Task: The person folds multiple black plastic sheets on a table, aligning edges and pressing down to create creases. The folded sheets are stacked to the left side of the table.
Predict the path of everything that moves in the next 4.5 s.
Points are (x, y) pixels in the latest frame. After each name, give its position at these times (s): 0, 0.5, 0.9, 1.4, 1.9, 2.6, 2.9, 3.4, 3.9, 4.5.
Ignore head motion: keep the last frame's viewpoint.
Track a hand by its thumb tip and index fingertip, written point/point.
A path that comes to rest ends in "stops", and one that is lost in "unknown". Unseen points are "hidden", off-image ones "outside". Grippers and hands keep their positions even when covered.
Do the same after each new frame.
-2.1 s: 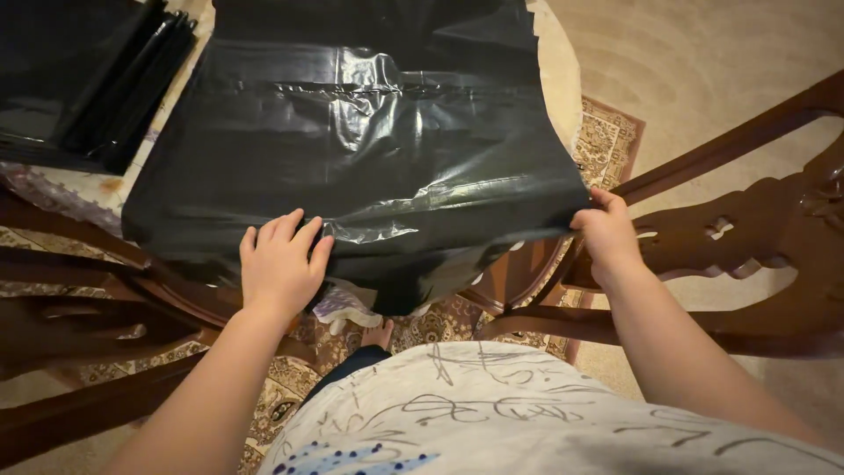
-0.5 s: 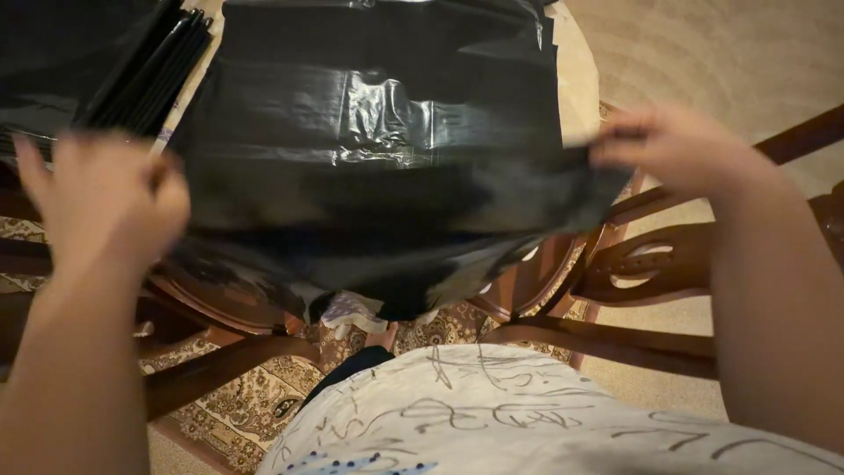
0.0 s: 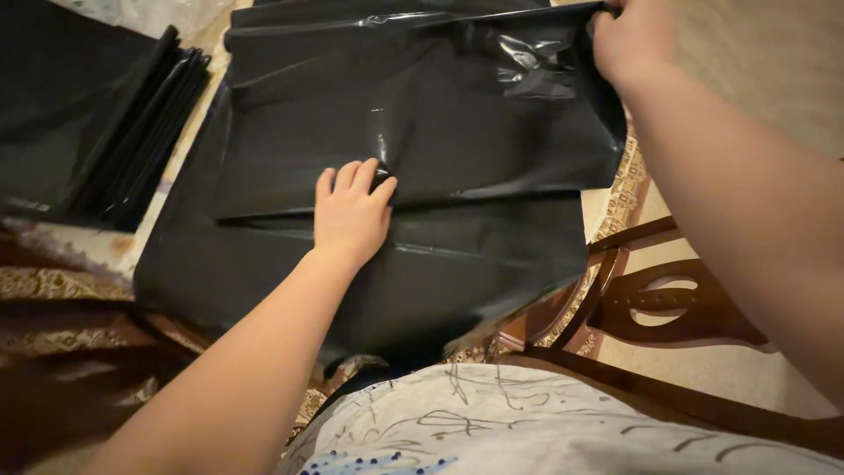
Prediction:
black plastic sheet: (409, 112) (399, 117) (410, 109) (411, 97) (387, 176) (387, 174) (391, 174) (382, 165) (382, 150) (395, 140)
left hand: (389, 207)/(393, 179) (402, 195)/(391, 177) (400, 164)/(408, 133) (334, 145)/(340, 128) (367, 306)/(355, 268) (314, 144)/(312, 130) (332, 128)/(329, 98) (422, 229)/(413, 253) (352, 197)/(367, 201) (267, 187)/(276, 181)
right hand: (598, 19)/(611, 6) (458, 217)/(456, 196) (465, 159)/(461, 146) (516, 148)/(518, 138) (494, 219)/(487, 194) (502, 124)/(495, 118) (460, 160)/(463, 119) (400, 262)/(398, 251) (396, 278)/(408, 268) (555, 207)/(550, 203)

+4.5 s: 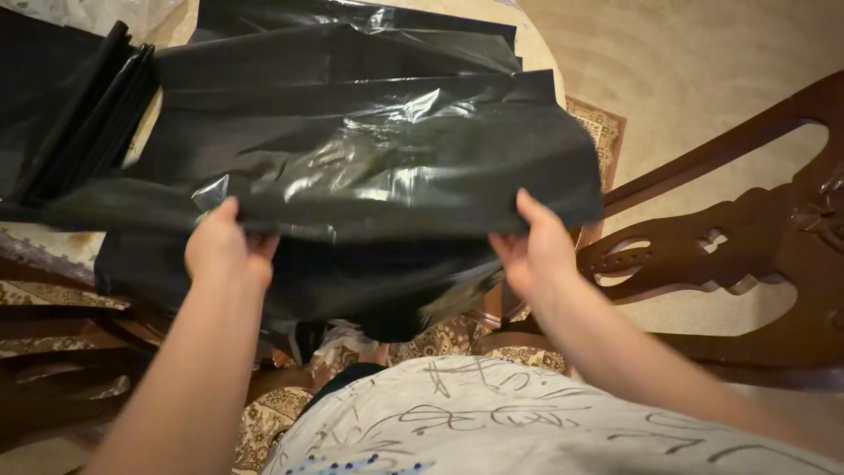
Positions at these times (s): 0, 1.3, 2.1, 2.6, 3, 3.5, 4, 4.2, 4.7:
black plastic sheet: (363, 145) (359, 178) (376, 163) (365, 177) (345, 174) (337, 164) (346, 166) (341, 168) (337, 199)
left hand: (234, 200)/(243, 194) (429, 247)/(403, 201) (425, 252)/(399, 206) (429, 250)/(405, 222) (439, 221)/(417, 174) (430, 215)/(426, 173) (430, 215)/(433, 181) (429, 217)/(430, 184) (426, 228)/(423, 197)
right hand: (527, 203)/(522, 199) (525, 28)/(545, 41) (578, 63)/(590, 54) (605, 90)/(610, 82) (447, 77)/(458, 54) (390, 68)/(388, 48) (397, 74)/(407, 21) (401, 99)/(399, 83) (340, 172)/(354, 168)

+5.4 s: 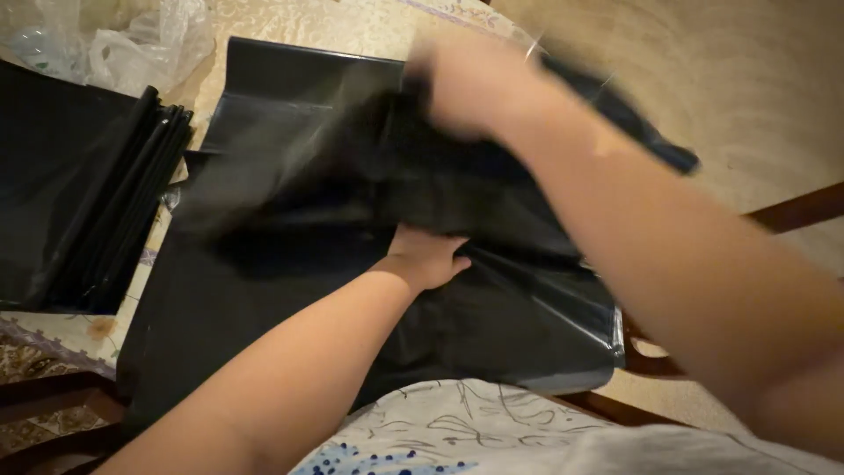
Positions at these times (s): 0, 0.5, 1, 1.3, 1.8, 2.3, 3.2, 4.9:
black plastic sheet: (389, 218) (379, 214) (378, 205) (378, 197) (380, 176) (401, 237) (398, 196) (419, 202)
left hand: (466, 264)/(465, 230) (440, 236)/(434, 213) (403, 251)/(397, 228) (427, 329)/(419, 289) (386, 232)/(380, 217) (306, 353)/(312, 333) (403, 247)/(388, 214) (366, 116)/(340, 68)
right hand: (432, 156)/(428, 139) (441, 219)/(432, 183) (439, 359)/(430, 322) (434, 308)/(430, 296) (466, 280)/(459, 244) (546, 332)/(528, 322) (464, 218)/(466, 170) unknown

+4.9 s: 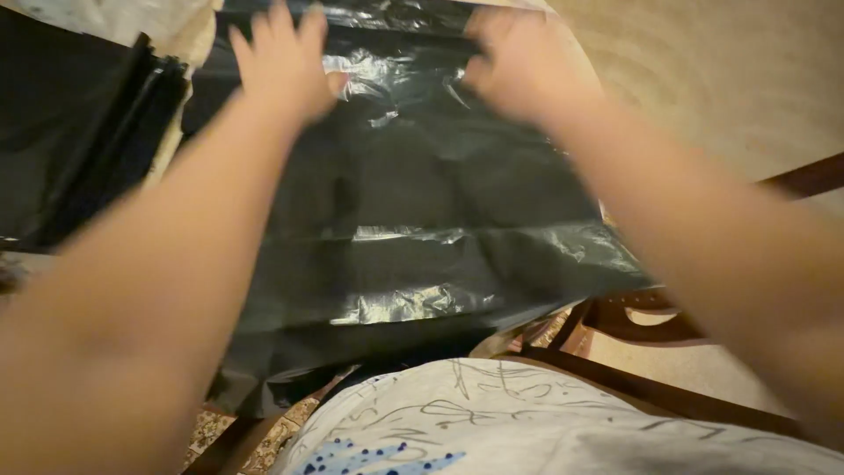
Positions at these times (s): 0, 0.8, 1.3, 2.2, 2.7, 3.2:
black plastic sheet: (402, 178) (385, 158) (391, 154) (379, 157) (417, 140) (464, 142)
left hand: (346, 85)/(317, 32) (377, 255)/(380, 233) (329, 132)/(329, 117) (310, 198)/(330, 198) (414, 182)/(390, 129) (483, 168)/(467, 168)

